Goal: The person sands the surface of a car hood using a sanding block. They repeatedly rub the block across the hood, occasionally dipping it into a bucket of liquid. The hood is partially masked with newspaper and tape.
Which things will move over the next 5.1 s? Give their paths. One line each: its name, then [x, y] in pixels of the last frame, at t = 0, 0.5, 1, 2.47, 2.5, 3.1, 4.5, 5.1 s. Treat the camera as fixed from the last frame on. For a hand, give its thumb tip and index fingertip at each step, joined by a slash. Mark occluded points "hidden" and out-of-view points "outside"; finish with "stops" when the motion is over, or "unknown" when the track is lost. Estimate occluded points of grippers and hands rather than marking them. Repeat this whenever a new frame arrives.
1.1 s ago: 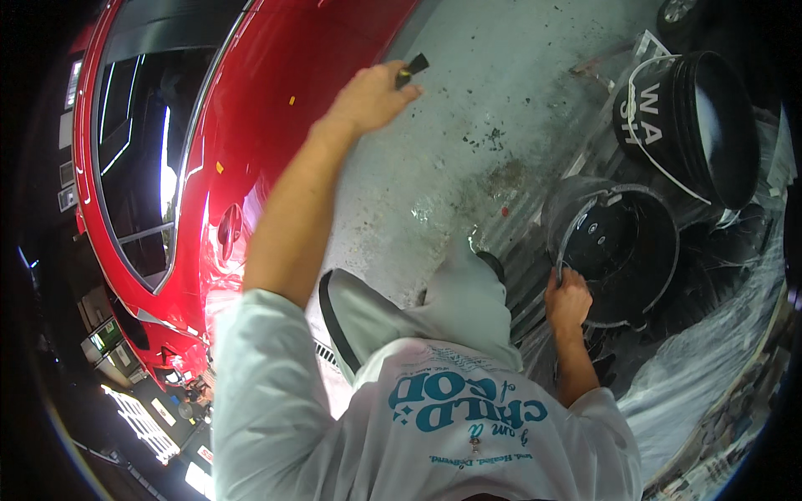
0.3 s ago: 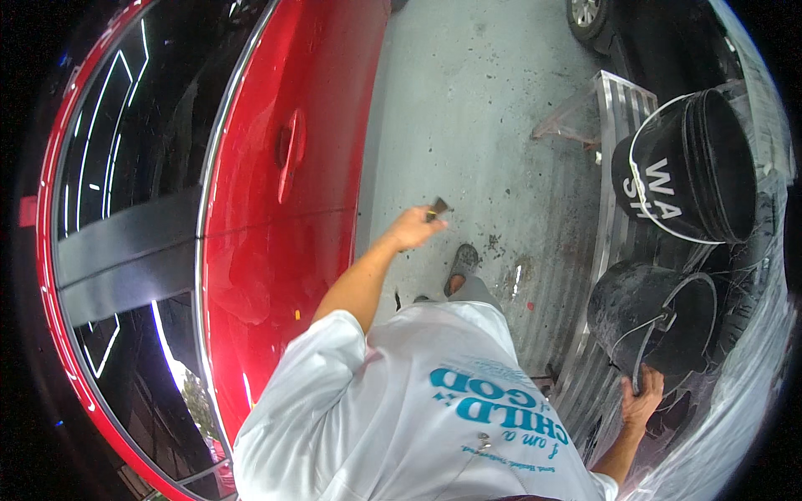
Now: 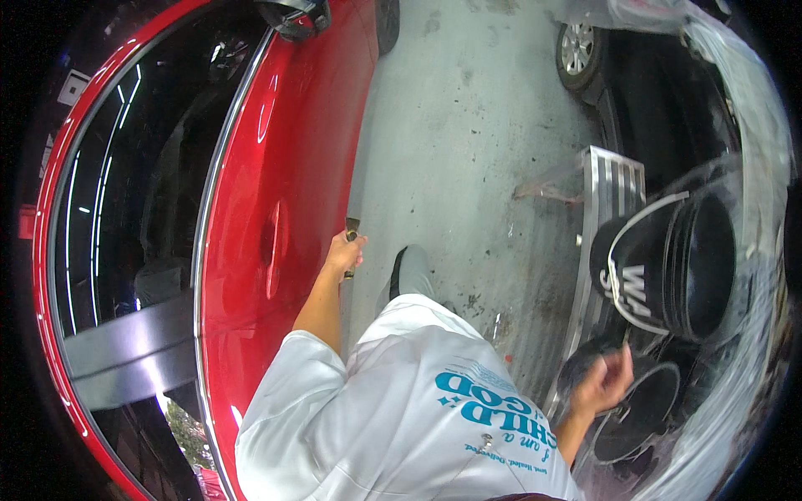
small metal scraper with dark handle: [352, 230] [437, 94] [427, 16] outside outside outside outside outside
left hand: [365, 236]/[360, 241] [441, 99]/[436, 105] [436, 18]/[428, 25] outside outside outside outside outside
right hand: [597, 359]/[622, 348] [562, 216]/[561, 216] [564, 145]/[564, 145] outside outside outside outside outside

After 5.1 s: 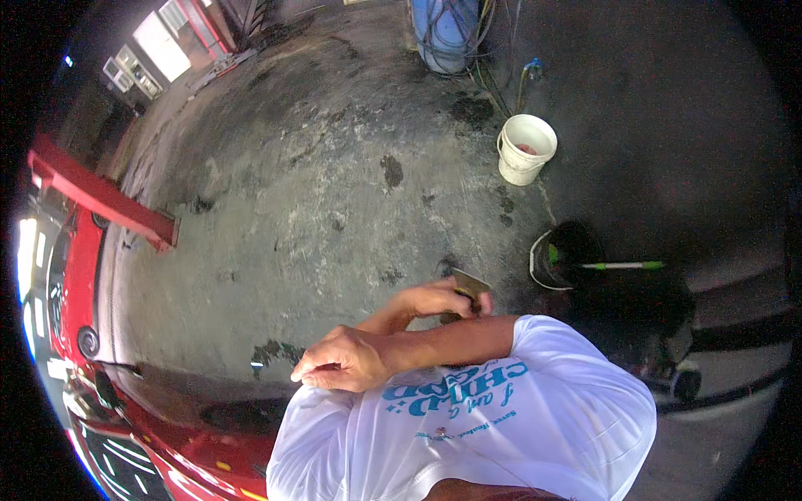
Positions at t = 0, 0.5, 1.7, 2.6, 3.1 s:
small metal scraper with dark handle: [467, 287] [458, 115] [336, 88] [320, 93] [306, 47]
left hand: [474, 316]/[486, 318] [456, 130]/[465, 136] [342, 91]/[341, 94] [326, 94]/[326, 95] [309, 48]/[308, 51]
right hand: [310, 383]/[296, 377] [311, 120]/[305, 124] [556, 62]/[560, 66] [443, 66]/[448, 70] [395, 13]/[395, 16]

